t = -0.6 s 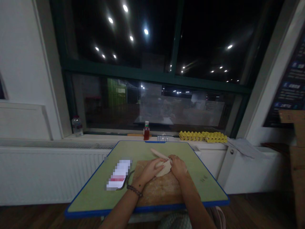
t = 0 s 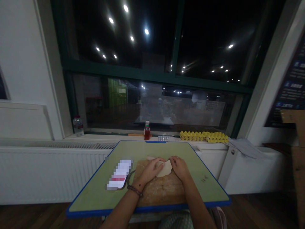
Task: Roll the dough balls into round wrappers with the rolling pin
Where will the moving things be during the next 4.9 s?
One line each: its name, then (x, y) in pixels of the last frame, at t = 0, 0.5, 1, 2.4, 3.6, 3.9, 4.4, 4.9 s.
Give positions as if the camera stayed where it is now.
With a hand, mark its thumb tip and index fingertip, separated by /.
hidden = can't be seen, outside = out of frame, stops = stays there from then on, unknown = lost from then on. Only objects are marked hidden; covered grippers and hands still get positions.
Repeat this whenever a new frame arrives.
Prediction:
wooden rolling pin: (166, 161) (165, 161) (165, 162) (166, 166) stops
flattened dough wrapper: (164, 168) (162, 168) (162, 170) (162, 172) stops
left hand: (164, 164)/(166, 163) (160, 161)/(162, 162) (162, 161)/(161, 166) (162, 163)/(162, 169) (163, 164)/(164, 169) (163, 164)/(165, 170) (165, 167)/(166, 170) (161, 163)/(163, 167)
right hand: (171, 159)/(169, 161) (168, 164)/(167, 164) (166, 164)/(165, 165) (164, 165)/(163, 167) (164, 166)/(163, 169) (163, 168)/(161, 169) (164, 167)/(163, 170) (162, 168)/(161, 166)

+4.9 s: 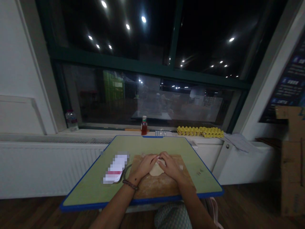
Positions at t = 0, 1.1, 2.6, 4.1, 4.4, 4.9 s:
left hand: (158, 158)/(159, 161) (159, 155)/(159, 161) (157, 155)/(159, 158) (160, 156)/(157, 162) (158, 158)/(155, 165) (153, 164)/(150, 169)
right hand: (158, 162)/(158, 160) (158, 161)/(156, 157) (160, 158)/(157, 157) (161, 156)/(160, 159) (164, 155)/(161, 157) (159, 161)/(160, 160)

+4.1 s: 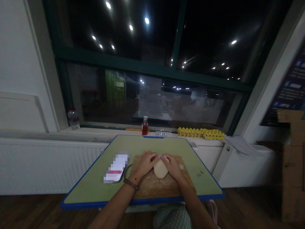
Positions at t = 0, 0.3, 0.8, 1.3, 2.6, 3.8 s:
wooden rolling pin: (163, 160) (163, 160) (163, 163) (164, 162) (166, 162) (163, 169)
flattened dough wrapper: (160, 168) (160, 169) (158, 172) (159, 174) (160, 168) (160, 167)
left hand: (160, 157)/(158, 163) (159, 158)/(156, 165) (153, 164)/(151, 170) (162, 185)/(162, 165) (160, 179)/(156, 167) (152, 164)/(151, 159)
right hand: (162, 157)/(160, 159) (165, 156)/(162, 158) (160, 162)/(161, 160) (162, 161)/(165, 159) (168, 159)/(169, 159) (163, 168)/(164, 158)

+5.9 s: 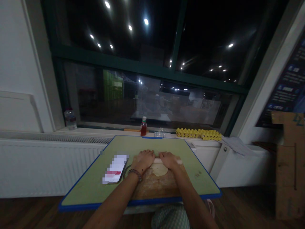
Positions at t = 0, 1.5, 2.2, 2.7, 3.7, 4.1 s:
wooden rolling pin: (160, 161) (160, 168) (160, 168) (161, 170) (159, 165) (159, 163)
left hand: (151, 156)/(153, 155) (153, 166)/(155, 162) (158, 158)/(155, 152) (156, 163)/(158, 156) (154, 157)/(151, 151) (152, 152)/(152, 150)
right hand: (161, 155)/(160, 156) (167, 158)/(166, 156) (164, 160)/(163, 155) (167, 163)/(163, 159) unknown

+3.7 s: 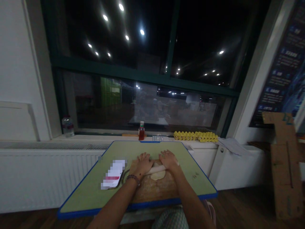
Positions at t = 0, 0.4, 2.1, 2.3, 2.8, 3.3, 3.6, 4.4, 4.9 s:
wooden rolling pin: (158, 169) (157, 167) (158, 168) (158, 168) (158, 168) (160, 172) (161, 174) (160, 174) (161, 178)
left hand: (152, 160)/(149, 155) (150, 155)/(150, 154) (150, 158)/(149, 159) (150, 158)/(150, 160) (151, 159)/(150, 161) (152, 164)/(153, 158) (155, 168)/(157, 161) (155, 166)/(158, 160) (157, 173)/(161, 165)

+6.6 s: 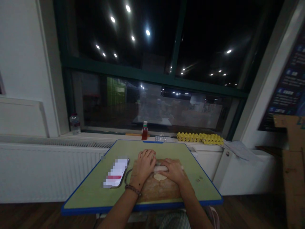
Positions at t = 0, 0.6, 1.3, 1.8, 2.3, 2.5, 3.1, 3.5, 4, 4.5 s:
wooden rolling pin: (163, 169) (170, 164) (169, 163) (170, 164) (171, 162) (171, 162) (170, 162) (170, 163) (165, 168) (165, 173)
flattened dough wrapper: (160, 173) (160, 173) (161, 176) (159, 178) (155, 167) (155, 169) (155, 168) (160, 171) stops
left hand: (154, 158)/(156, 157) (151, 162)/(153, 161) (162, 172)/(158, 169) (162, 174)/(159, 169) (156, 160)/(154, 162) (152, 160)/(152, 163) (152, 159)/(151, 163) (152, 157)/(152, 157) (154, 161)/(155, 156) (155, 162)/(156, 160)
right hand: (159, 172)/(161, 165) (169, 164)/(169, 162) (168, 165)/(169, 163) (169, 164)/(169, 163) (170, 164)/(170, 162) (170, 163)/(170, 162) (169, 163)/(170, 162) (169, 165)/(168, 162) (163, 171)/(162, 161) (163, 172)/(162, 164)

